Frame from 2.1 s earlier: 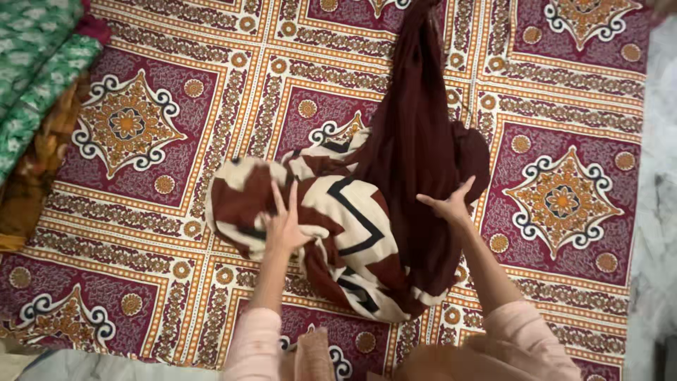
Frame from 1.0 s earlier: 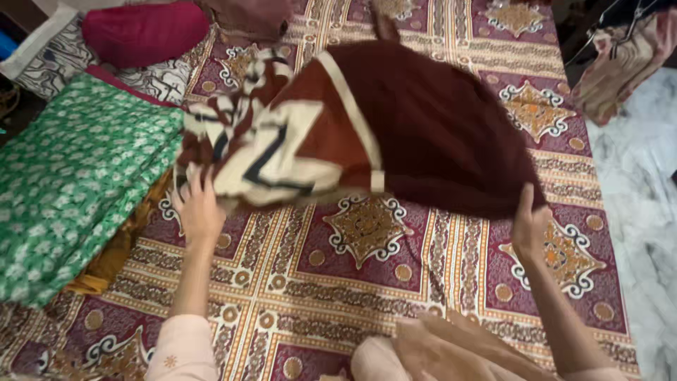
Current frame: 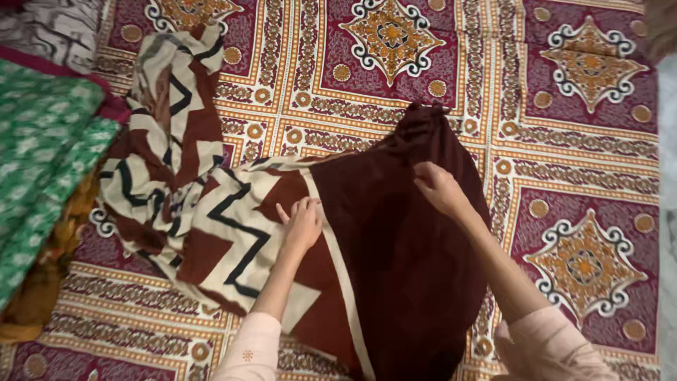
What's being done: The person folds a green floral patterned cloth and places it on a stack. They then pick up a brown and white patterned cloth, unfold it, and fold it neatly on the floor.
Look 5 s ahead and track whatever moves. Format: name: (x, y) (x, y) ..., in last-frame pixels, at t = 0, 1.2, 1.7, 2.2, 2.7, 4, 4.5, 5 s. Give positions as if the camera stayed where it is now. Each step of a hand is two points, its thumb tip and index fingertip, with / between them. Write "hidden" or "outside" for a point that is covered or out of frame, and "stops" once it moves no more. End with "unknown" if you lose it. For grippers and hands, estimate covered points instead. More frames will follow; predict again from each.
brown and white zigzag patterned cloth: (301, 233) (308, 207) (291, 246) (271, 336) (275, 380) (281, 339) (272, 331) (273, 355)
left hand: (320, 217)/(318, 202) (369, 193)/(357, 165) (375, 225)/(371, 220) (364, 312)/(367, 291) (355, 374)/(356, 358) (185, 345)/(185, 316) outside/(267, 376) outside/(263, 373)
right hand: (416, 181)/(418, 169) (389, 189)/(380, 176) (400, 245)/(393, 226) (388, 327)/(381, 313) (370, 380)/(358, 337) (485, 305)/(519, 291) outside/(337, 376) outside

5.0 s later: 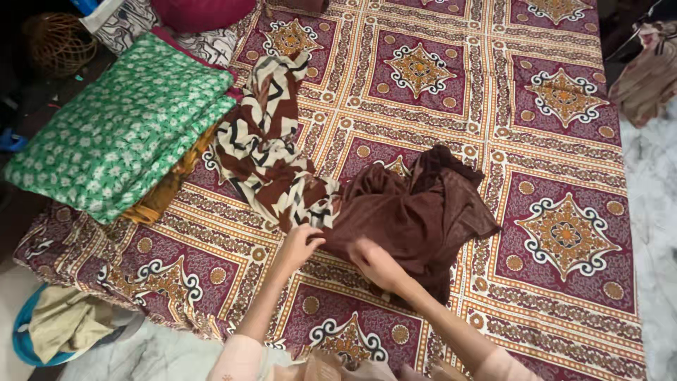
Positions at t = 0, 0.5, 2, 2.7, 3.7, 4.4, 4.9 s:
brown and white zigzag patterned cloth: (333, 206) (337, 213) (331, 215) (337, 217) (339, 222) (334, 221) (344, 198)
left hand: (324, 239)/(321, 231) (335, 222)/(334, 218) (333, 234)/(337, 216) (339, 222)/(332, 206) (332, 222)/(330, 207) (311, 188)/(319, 190) (307, 145)/(307, 145)
right hand: (351, 255)/(351, 251) (367, 240)/(361, 224) (345, 244)/(346, 221) (363, 217)/(366, 208) (363, 215)/(358, 204) (380, 233)/(376, 214) (404, 215)/(403, 205)

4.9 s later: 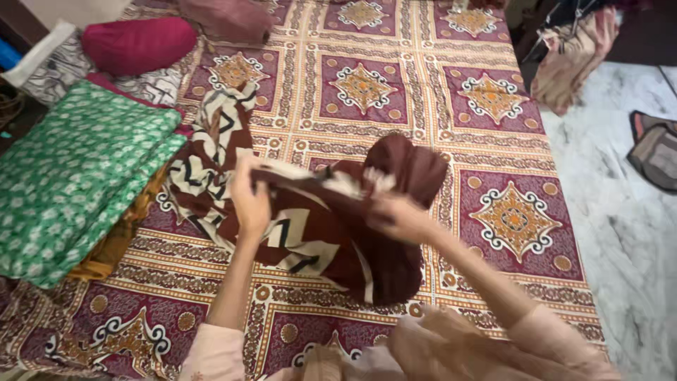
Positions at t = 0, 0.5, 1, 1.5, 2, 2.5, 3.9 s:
brown and white zigzag patterned cloth: (312, 217) (306, 222) (315, 205) (319, 215) (315, 198) (307, 212) (322, 207)
left hand: (269, 170)/(269, 170) (241, 185)/(237, 177) (213, 186)/(208, 179) (232, 206)/(235, 191) (190, 194)/(194, 184) (219, 247)/(212, 239) (380, 257)/(379, 252)
right hand: (373, 224)/(370, 214) (416, 236)/(419, 226) (432, 236)/(433, 228) (459, 207)/(456, 199) (441, 245)/(435, 233) (445, 258)/(445, 250) (457, 262)/(452, 256)

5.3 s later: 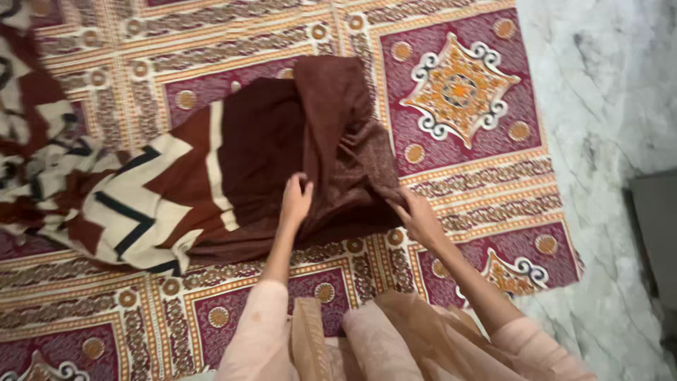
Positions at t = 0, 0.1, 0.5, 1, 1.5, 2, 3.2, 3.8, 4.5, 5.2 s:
brown and white zigzag patterned cloth: (206, 180) (214, 176) (214, 174) (176, 204) (166, 247) (181, 243) (185, 231) (182, 206) (163, 250) (189, 267)
left hand: (309, 184)/(302, 179) (316, 173)/(303, 165) (345, 181)/(344, 183) (297, 178)/(303, 180) (353, 215)/(352, 197) (290, 188)/(282, 189) (246, 237)/(235, 227) (256, 233)/(257, 221) (315, 236)/(315, 213) (218, 241)/(211, 229)
right hand: (394, 206)/(392, 195) (394, 205)/(393, 196) (385, 164)/(384, 165) (335, 225)/(333, 203) (327, 302)/(326, 262) (325, 307)/(325, 264) (337, 288)/(335, 265) (317, 263)/(318, 244) (329, 257)/(323, 246) (404, 243)/(387, 238)

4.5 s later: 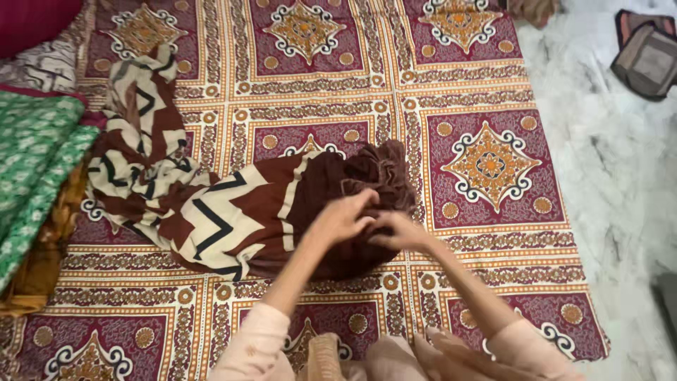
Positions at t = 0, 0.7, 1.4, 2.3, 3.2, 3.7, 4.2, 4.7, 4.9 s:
brown and white zigzag patterned cloth: (254, 212) (271, 224) (263, 236) (264, 242) (262, 248) (264, 248) (264, 246) stops
left hand: (365, 220)/(368, 201) (287, 221)/(282, 214) (320, 199)/(333, 210) (332, 206)/(326, 198) (382, 236)/(380, 217) (384, 239)/(377, 231) (354, 231)/(349, 225) (338, 237)/(334, 236) (336, 245)/(330, 242)
right hand: (374, 240)/(370, 232) (439, 215)/(425, 213) (404, 250)/(394, 247) (392, 268)/(382, 257) (402, 217)/(394, 207) (405, 203)/(399, 201) (424, 196)/(419, 188) (438, 192)/(433, 185) (445, 186)/(442, 180)

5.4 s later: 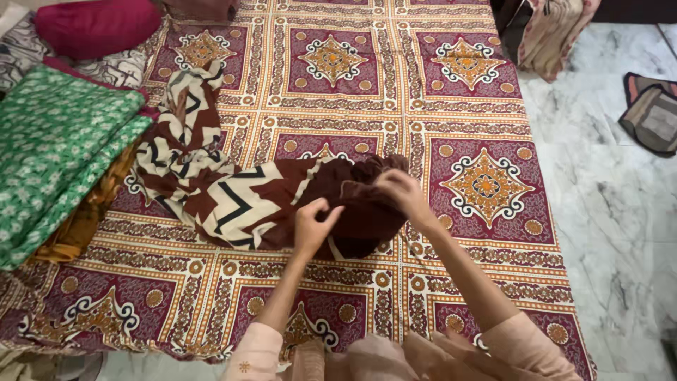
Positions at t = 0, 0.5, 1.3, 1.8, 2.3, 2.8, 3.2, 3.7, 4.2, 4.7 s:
left hand: (341, 208)/(322, 213) (351, 233)/(337, 227) (304, 227)/(304, 216) (311, 229)/(313, 219) (351, 239)/(352, 226) (350, 233)/(349, 213) (350, 208)/(349, 205) (371, 221)/(358, 214) (332, 209)/(326, 204) (348, 237)/(344, 234)
right hand: (383, 189)/(377, 182) (380, 213)/(372, 201) (426, 215)/(423, 203) (418, 221)/(422, 209) (362, 236)/(358, 221) (403, 215)/(391, 199) (407, 211)/(400, 199) (404, 205)/(398, 198) (411, 202)/(404, 193) (411, 209)/(397, 204)

